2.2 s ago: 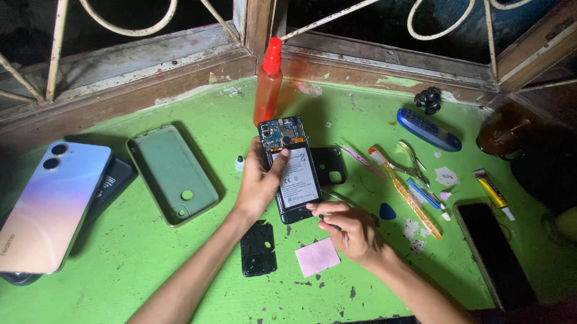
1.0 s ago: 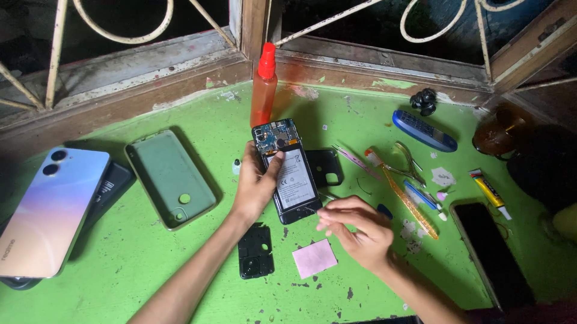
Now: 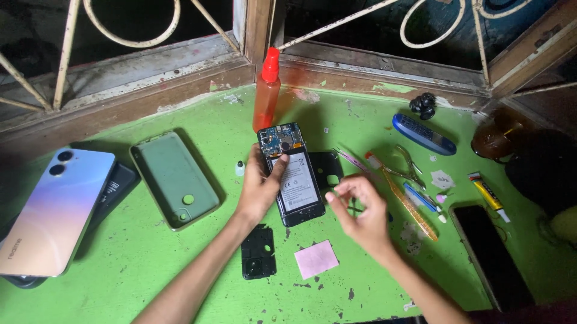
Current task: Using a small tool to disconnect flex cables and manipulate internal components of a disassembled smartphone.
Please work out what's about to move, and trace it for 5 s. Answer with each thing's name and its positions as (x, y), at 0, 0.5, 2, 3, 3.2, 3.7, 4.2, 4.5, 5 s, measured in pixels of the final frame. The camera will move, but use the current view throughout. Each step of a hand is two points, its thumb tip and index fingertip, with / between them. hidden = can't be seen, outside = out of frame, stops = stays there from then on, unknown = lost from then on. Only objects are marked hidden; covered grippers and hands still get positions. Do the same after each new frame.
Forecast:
small precision screwdriver: (343, 200) hidden (324, 207) (326, 211) (327, 209) (322, 213) (325, 217) (324, 212) (325, 218)
left hand: (294, 155)/(267, 141) (287, 155)/(274, 142) (286, 155)/(258, 141) (287, 156)/(274, 141) (286, 155)/(276, 143) (295, 156)/(268, 143) (296, 155)/(264, 142) (299, 155)/(266, 143) (290, 159)/(282, 148)
right hand: (330, 198)/(334, 192) (355, 200)/(367, 185) (331, 211)/(333, 201) (325, 217)/(332, 215) (329, 218)/(331, 193) (326, 215)/(320, 213) (324, 219)/(327, 211) (327, 217)/(320, 197) (323, 224)/(321, 212)

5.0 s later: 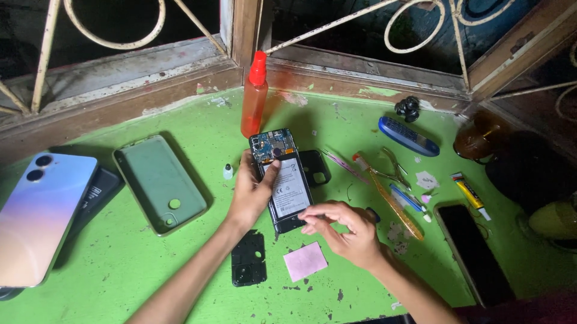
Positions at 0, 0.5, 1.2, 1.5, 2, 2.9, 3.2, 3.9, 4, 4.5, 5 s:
small precision screwdriver: (314, 219) (312, 211) (338, 165) (323, 164) (318, 169) (310, 211) (310, 218) (310, 218) (310, 218) (306, 218) (309, 222)
left hand: (279, 161)/(271, 150) (280, 161)/(271, 149) (275, 160)/(245, 150) (276, 161)/(246, 149) (276, 161)/(246, 150) (285, 156)/(252, 146) (274, 159)/(268, 150) (275, 159)/(266, 147) (275, 159)/(265, 147) (276, 158)/(266, 145) (278, 159)/(259, 145)
right hand: (311, 225)/(310, 213) (313, 220)/(309, 206) (339, 164)/(343, 160) (324, 163)/(328, 161) (319, 168)/(325, 164) (309, 213)/(317, 207) (310, 216)/(320, 215) (307, 220)/(317, 215) (305, 220)/(314, 214) (314, 221)/(299, 207) (300, 227)/(306, 220)

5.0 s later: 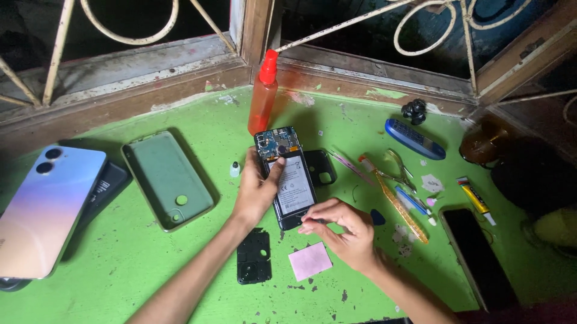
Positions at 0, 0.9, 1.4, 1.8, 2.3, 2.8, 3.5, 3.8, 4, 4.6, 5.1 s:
small precision screwdriver: (315, 221) (312, 220) (311, 215) (313, 214) (312, 210) (312, 211) (331, 165) (319, 165) stops
left hand: (285, 158)/(266, 143) (280, 156)/(272, 146) (283, 158)/(274, 148) (284, 159)/(274, 146) (283, 158)/(270, 145) (288, 154)/(262, 141) (275, 157)/(264, 141) (271, 153)/(263, 140) stops
right hand: (306, 227)/(312, 220) (313, 227)/(301, 217) (313, 217)/(308, 207) (309, 222)/(318, 212) (320, 214)/(306, 202) (315, 219)/(306, 204) (343, 161)/(341, 160) (325, 164)/(325, 164) (328, 163)/(329, 163) (316, 167)/(311, 172) (317, 165)/(304, 166)

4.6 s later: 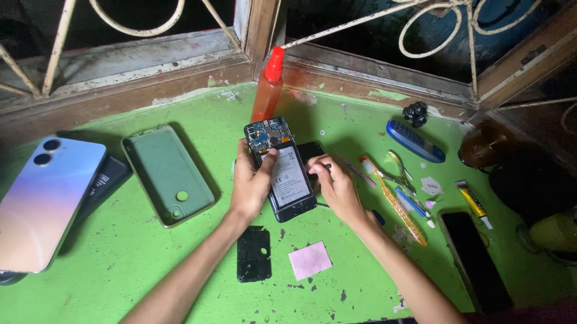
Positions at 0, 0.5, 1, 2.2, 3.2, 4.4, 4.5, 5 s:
small precision screwdriver: (320, 168) (321, 166) (332, 162) (329, 208) (318, 209) (321, 204) (321, 204) (327, 202)
right hand: (317, 166)/(313, 171) (320, 164)/(306, 165) (359, 153)/(340, 159) (329, 211)/(322, 212) (323, 219)/(316, 188) (328, 211)/(316, 198) (329, 209)/(318, 200) (327, 206)/(341, 184)

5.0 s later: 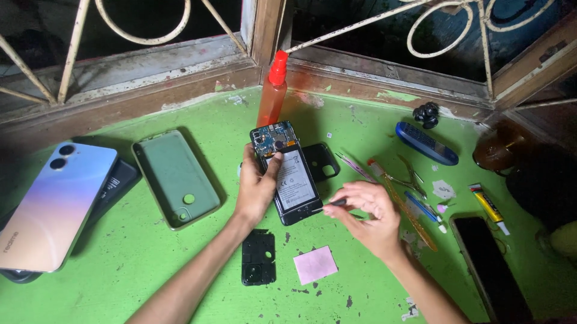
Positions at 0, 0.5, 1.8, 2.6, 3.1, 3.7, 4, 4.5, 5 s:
small precision screwdriver: (332, 205) (352, 179) (344, 169) (345, 207) (339, 210) (331, 211) (333, 214) (329, 212) (329, 209)
left hand: (278, 154)/(270, 142) (271, 155)/(263, 145) (276, 154)/(270, 145) (271, 153)/(265, 146) (270, 154)/(265, 146) (277, 154)/(248, 142) (278, 154)/(246, 143) (280, 155)/(251, 142) (273, 156)/(267, 149)
right hand: (331, 209)/(345, 187) (368, 171)/(378, 147) (361, 161)/(357, 158) (352, 205)/(355, 203) (341, 210)/(340, 209) (338, 217)/(336, 202) (332, 219)/(331, 211) (334, 218)/(338, 214) (340, 213)/(332, 203)

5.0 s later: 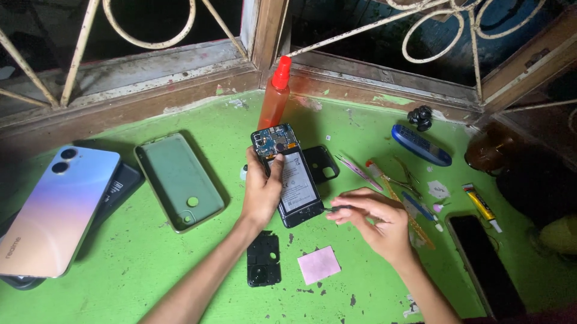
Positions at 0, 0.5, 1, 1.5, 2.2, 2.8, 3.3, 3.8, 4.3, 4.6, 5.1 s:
disassembled smartphone with exposed battery: (288, 176) (287, 175) (289, 177) (289, 177) (289, 177) (289, 178) (286, 178) (299, 171) (305, 170) (306, 170) (302, 168)
small precision screwdriver: (334, 209) (331, 206) (337, 212) (336, 210) (333, 206) (332, 212) (343, 170) (341, 158) (344, 157) (387, 181) (339, 211)
left hand: (277, 158)/(271, 151) (276, 158)/(269, 151) (279, 157)/(272, 150) (280, 159)/(274, 152) (278, 160)/(271, 153) (287, 163)/(277, 154) (282, 162)/(275, 154) (319, 194)/(280, 148) (319, 205)/(287, 157) (317, 209)/(286, 157) (311, 206)/(283, 157)
right hand: (344, 213)/(336, 202) (342, 216)/(333, 194) (338, 220)/(335, 208) (335, 218)/(338, 208) (338, 216)/(333, 201) (333, 215)/(328, 207) (350, 167)/(349, 164) (335, 158)/(339, 156) (339, 153)/(344, 153) (392, 178)/(397, 174) (341, 211)/(348, 211)

